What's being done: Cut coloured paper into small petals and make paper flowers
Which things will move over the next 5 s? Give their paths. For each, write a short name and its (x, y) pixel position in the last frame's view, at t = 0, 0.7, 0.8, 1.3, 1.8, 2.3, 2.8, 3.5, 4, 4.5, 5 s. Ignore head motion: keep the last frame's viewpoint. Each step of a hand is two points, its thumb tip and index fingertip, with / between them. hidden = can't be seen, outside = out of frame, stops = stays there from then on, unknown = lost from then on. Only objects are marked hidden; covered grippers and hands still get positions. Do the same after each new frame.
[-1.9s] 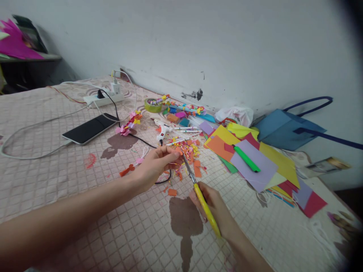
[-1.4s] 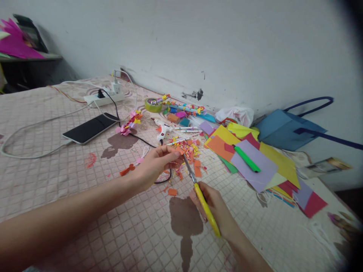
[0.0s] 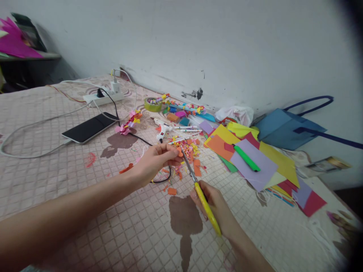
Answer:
yellow and red scissors: (196, 183) (196, 183) (196, 183) (197, 183) (198, 183) (208, 175) (211, 173) (200, 175) (208, 172) (204, 176) (207, 173)
small orange paper piece: (179, 153) (177, 152) (177, 152) (177, 153) (177, 152) (183, 169) (190, 182) (188, 188) stops
small orange paper piece: (172, 191) (172, 191) (172, 191) (172, 191) (172, 191) (172, 191) (172, 191) (174, 191) (183, 186) (190, 186) (191, 186)
left hand: (181, 152)/(177, 155) (180, 149)/(175, 153) (180, 149)/(176, 153) (180, 150)/(176, 154) (180, 149)/(176, 152) (187, 166)/(181, 171) (193, 183)/(188, 184) (177, 188)/(174, 187) (185, 188)/(181, 190) (193, 189)/(185, 190) (193, 190)/(188, 191)
right hand: (189, 191)/(197, 200) (188, 193)/(197, 200) (189, 193)/(198, 201) (190, 192)/(199, 201) (192, 190)/(200, 200) (201, 182)/(200, 190) (195, 185)/(198, 183) (195, 186)/(197, 184) (195, 182)/(200, 182) (190, 189)/(195, 185) (193, 185)/(197, 184)

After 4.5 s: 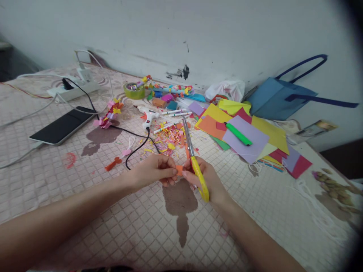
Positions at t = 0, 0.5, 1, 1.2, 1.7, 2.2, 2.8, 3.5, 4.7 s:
yellow and red scissors: (193, 158) (196, 155) (196, 155) (195, 155) (196, 156) (188, 166) stops
small orange paper piece: (179, 171) (180, 171) (181, 171) (179, 168) (178, 169) (167, 143) (162, 139) stops
left hand: (182, 173)/(175, 175) (183, 174)/(177, 175) (183, 171)/(176, 175) (182, 170)/(177, 173) (182, 169)/(176, 172) (170, 144)/(165, 149) (166, 139)/(160, 142) (165, 140)/(161, 143) (163, 137)/(159, 140)
right hand: (180, 173)/(185, 169) (182, 169)/(187, 168) (182, 168)/(187, 166) (181, 170)/(186, 168) (181, 168)/(187, 167) (180, 172)/(187, 179) stops

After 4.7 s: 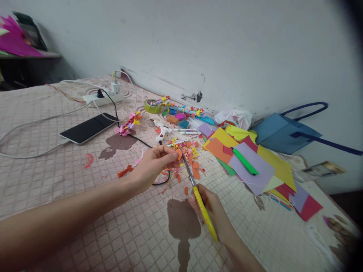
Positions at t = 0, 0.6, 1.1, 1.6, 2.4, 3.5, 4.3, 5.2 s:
yellow and red scissors: (195, 187) (197, 187) (195, 188) (197, 187) (198, 187) (196, 187) (195, 188) (209, 178)
small orange paper piece: (179, 154) (178, 153) (179, 154) (178, 156) (179, 156) (180, 158) (179, 158) (191, 197)
left hand: (180, 155)/(176, 157) (180, 154)/(175, 156) (180, 155)/(176, 158) (182, 154)/(176, 158) (182, 155)/(176, 158) (182, 158)/(177, 160) (182, 157)/(177, 159) (189, 192)/(200, 193)
right hand: (185, 196)/(194, 203) (188, 193)/(192, 203) (189, 194)/(192, 204) (188, 196)/(196, 204) (188, 198)/(195, 203) (187, 195)/(193, 203) (186, 197)/(193, 203) (195, 191)/(197, 191)

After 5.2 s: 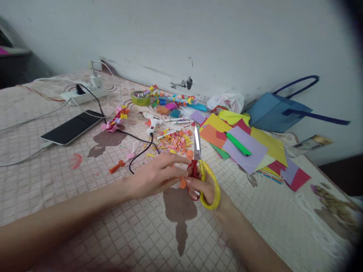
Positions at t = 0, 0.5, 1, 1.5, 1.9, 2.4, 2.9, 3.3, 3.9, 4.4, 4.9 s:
yellow and red scissors: (200, 163) (203, 163) (189, 172) (187, 174) (187, 175) (187, 175) (187, 175) (187, 174) (187, 175) (187, 175) (189, 173)
small orange paper piece: (183, 183) (182, 179) (170, 148) (167, 145) (167, 145) (168, 145) (167, 146) (166, 144) (165, 143) (166, 144) (169, 149)
left hand: (180, 178)/(190, 179) (186, 178)/(179, 184) (172, 147)/(168, 151) (170, 144)/(167, 148) (169, 144)/(166, 149) (169, 144)/(166, 149) (169, 144)/(165, 149) (168, 143)/(165, 147) (166, 141)/(163, 145) (168, 142)/(164, 147) (171, 147)/(169, 151)
right hand: (186, 177)/(189, 177) (187, 173)/(192, 173) (182, 178)/(188, 188) (179, 182)/(187, 189) (179, 183)/(186, 189) (180, 182)/(186, 188) (179, 182)/(187, 189) (178, 183)/(188, 190) (179, 183)/(188, 190) (182, 183)/(185, 192) (184, 179)/(185, 189)

